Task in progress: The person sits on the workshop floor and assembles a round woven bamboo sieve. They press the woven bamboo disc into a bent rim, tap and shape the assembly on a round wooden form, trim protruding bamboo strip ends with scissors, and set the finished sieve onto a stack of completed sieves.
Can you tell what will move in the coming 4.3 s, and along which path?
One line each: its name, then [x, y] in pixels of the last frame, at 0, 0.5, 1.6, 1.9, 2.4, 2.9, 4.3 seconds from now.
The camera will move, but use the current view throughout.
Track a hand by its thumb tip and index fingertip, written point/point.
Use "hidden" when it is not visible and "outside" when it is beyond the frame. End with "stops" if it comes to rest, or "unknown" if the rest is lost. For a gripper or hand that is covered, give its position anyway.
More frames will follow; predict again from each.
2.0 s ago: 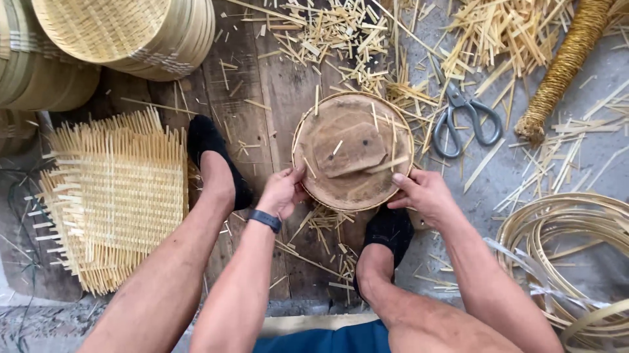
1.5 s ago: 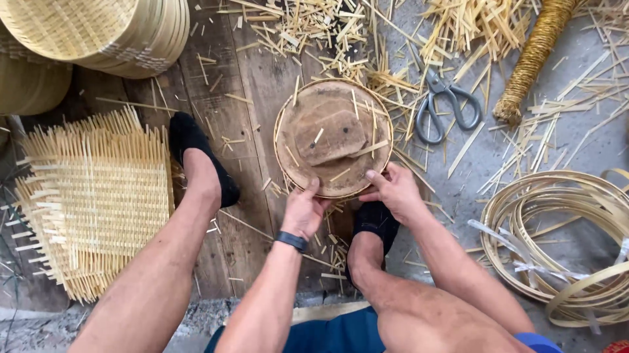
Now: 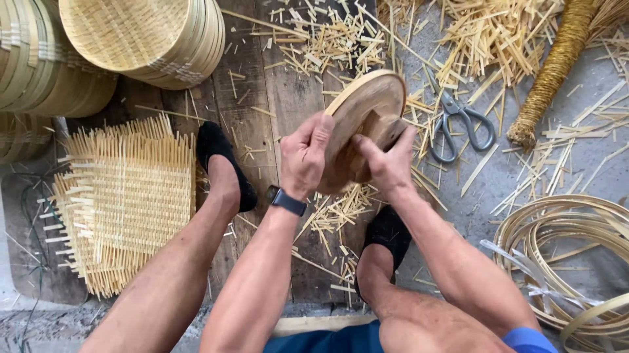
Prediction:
round woven bamboo sieve: [352, 123] [343, 125] [338, 136] [331, 123] outside outside [120, 39]
round wooden form with handle: [364, 132] [365, 146] [412, 201] [407, 206] [411, 209] [410, 210] [411, 215]
woven bamboo mat: [133, 191] [133, 191] [133, 191] [133, 191] [133, 191] [133, 191] [135, 177]
left hand: [320, 119]/[326, 109] [313, 100]/[320, 105] [347, 91]/[336, 79] [368, 182]/[370, 155] [144, 45]/[161, 28] [157, 48]/[166, 30] [185, 195]/[175, 187]
right hand: [354, 139]/[389, 123] [371, 157]/[398, 132] [385, 198]/[380, 185] [376, 201]/[374, 194] [376, 201]/[373, 195] [376, 203]/[374, 197] [370, 205]/[370, 199]

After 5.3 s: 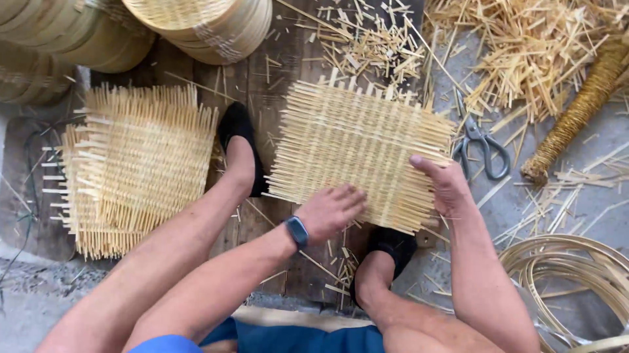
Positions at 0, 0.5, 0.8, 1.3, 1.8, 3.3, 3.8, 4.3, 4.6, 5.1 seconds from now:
woven bamboo mat: [359, 155] [354, 150] [357, 146] [360, 145] [350, 141] [366, 145] stops
bamboo rim hoop: hidden hidden hidden hidden hidden [467, 104] [455, 126] [456, 204] [435, 250] [422, 201]
tied bundle of bamboo hoops: [568, 294] [568, 294] [568, 294] [568, 294] [568, 294] [500, 252] outside [602, 190] stops
left hand: [344, 222]/[365, 201] [297, 148]/[289, 136] [300, 145]/[286, 127] [349, 200]/[349, 201] [349, 194]/[351, 194] [344, 121]/[359, 136] [346, 134]/[359, 138] [398, 143]/[412, 145] [389, 133]/[397, 154] [339, 99]/[346, 141]
right hand: [416, 163]/[413, 152] [409, 162]/[414, 149] [409, 161]/[416, 147] [417, 160]/[424, 148] outside [464, 262]/[531, 250] [582, 209]/[597, 202] [525, 176]/[577, 153] [400, 179]/[404, 164] [409, 130]/[416, 116]

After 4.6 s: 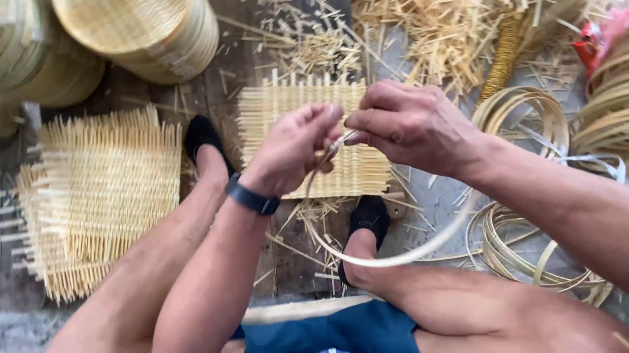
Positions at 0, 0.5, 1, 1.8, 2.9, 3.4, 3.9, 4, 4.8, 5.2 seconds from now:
woven bamboo mat: [314, 137] [314, 137] [314, 137] [314, 137] [314, 137] [314, 137] [333, 120] [336, 118] [327, 135] [324, 132]
bamboo rim hoop: [393, 191] [374, 155] [346, 143] [316, 139] [325, 137] [327, 133] [335, 122] [337, 121] [328, 133] [324, 131]
left hand: [332, 98]/[345, 118] [283, 78]/[299, 117] [272, 82]/[276, 103] [261, 139]/[259, 133] [271, 137]/[267, 135] [296, 106]/[289, 101] [334, 69]/[333, 69] [334, 72]/[333, 72] [331, 77]/[327, 82] [334, 77]/[329, 79]
right hand: [350, 136]/[351, 121] [348, 91]/[352, 80] [411, 91]/[407, 124] [366, 135]/[370, 121] [375, 133]/[381, 125] [340, 152]/[349, 115] [305, 181]/[299, 144] [301, 179]/[297, 146] [346, 81]/[347, 79] [364, 82]/[362, 100]

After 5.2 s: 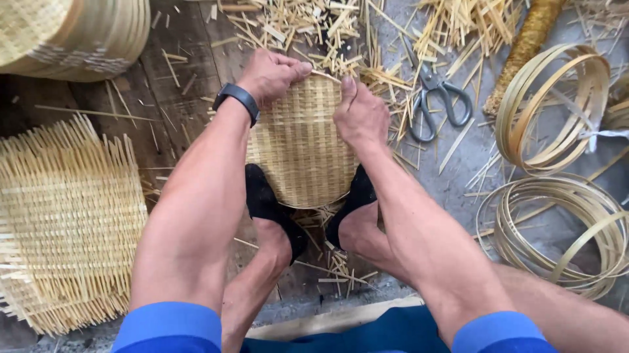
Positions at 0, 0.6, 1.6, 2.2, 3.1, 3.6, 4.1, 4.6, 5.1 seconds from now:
round wooden form with handle: hidden hidden hidden [304, 155] [311, 152] stops
woven bamboo mat: [307, 140] [308, 149] [310, 131] [304, 155] [310, 155] stops
bamboo rim hoop: [307, 140] [308, 149] [311, 129] [304, 158] [311, 152] stops
scissors: [433, 91] [433, 91] [433, 91] [433, 91] [437, 175] [387, 132] [395, 119] [410, 107] [389, 115]
left hand: [312, 71]/[307, 72] [309, 75]/[291, 66] [275, 98]/[253, 102] [304, 213]/[315, 207] [331, 161]/[305, 116] [337, 156]/[291, 123] [330, 163]/[300, 116] [328, 176]/[325, 122] [338, 184]/[332, 134]
right hand: [351, 78]/[351, 96] [312, 41]/[304, 46] [377, 41]/[387, 62] [423, 154]/[430, 148] [419, 176]/[436, 178] [405, 142]/[415, 134] [414, 123]/[420, 119] [422, 116]/[429, 113] [401, 121]/[411, 116]

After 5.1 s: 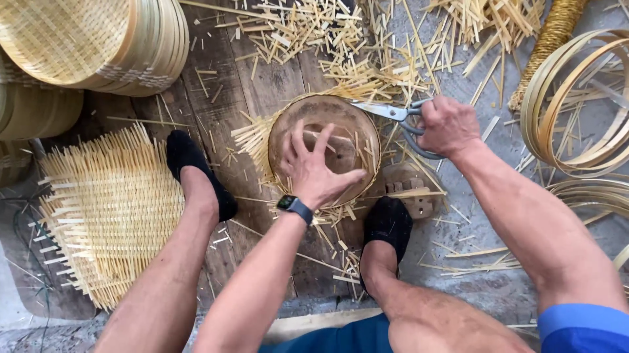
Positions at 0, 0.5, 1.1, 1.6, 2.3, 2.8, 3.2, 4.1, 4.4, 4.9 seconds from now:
scissors: [403, 116] [395, 119] [396, 120] [407, 131] [383, 124] [381, 125] [382, 118] [407, 126] [386, 124] [385, 123]
left hand: [348, 183]/[342, 133] [345, 186]/[338, 146] [332, 206]/[343, 159] [339, 193]/[332, 141] [336, 181]/[320, 127] [324, 191]/[336, 136] [325, 186]/[324, 131] [343, 173]/[323, 129] [352, 185]/[336, 140] [340, 200]/[341, 157]
right hand: [419, 122]/[429, 117] [414, 123]/[426, 118] [392, 130]/[411, 130] [400, 152]/[421, 146] [387, 136]/[412, 129] [386, 135]/[412, 132] [403, 133]/[414, 120] [409, 143]/[430, 124] [399, 142]/[416, 126] [399, 133]/[419, 126]

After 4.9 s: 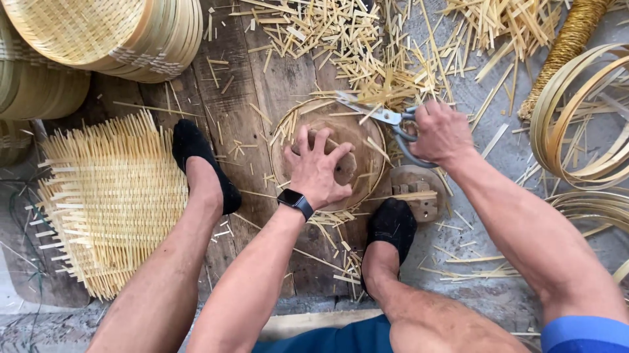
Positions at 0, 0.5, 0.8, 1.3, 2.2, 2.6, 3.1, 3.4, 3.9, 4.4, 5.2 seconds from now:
round wooden form with handle: [328, 154] [329, 161] [328, 159] [328, 158] [325, 159] [325, 160] [334, 159] [343, 164] [335, 168] [337, 176] [334, 160]
woven bamboo mat: [328, 154] [329, 161] [328, 159] [328, 158] [325, 159] [325, 160] [334, 159] [343, 164] [335, 168] [337, 176] [334, 160]
bamboo rim hoop: [328, 154] [329, 161] [328, 159] [328, 158] [325, 159] [325, 160] [334, 159] [343, 164] [335, 168] [337, 176] [334, 160]
scissors: [393, 119] [389, 120] [396, 118] [412, 124] [395, 133] [386, 122] [455, 91] [454, 105] stops
left hand: [346, 194]/[348, 151] [335, 207]/[352, 166] [357, 174]/[310, 128] [351, 177]/[311, 126] [339, 187]/[331, 124] [334, 190]/[340, 130] [330, 104]/[321, 100] [366, 109]/[353, 111] [286, 130]/[281, 135] [288, 157]/[281, 156] [333, 203]/[335, 197]
right hand: [407, 130]/[427, 123] [408, 127]/[420, 118] [402, 136]/[425, 118] [414, 139]/[433, 129] [406, 147]/[424, 136] [393, 138]/[418, 122] [431, 128]/[449, 106] [390, 141]/[393, 140] [385, 165]/[392, 154] [389, 170]/[389, 163] [375, 189]/[375, 181]

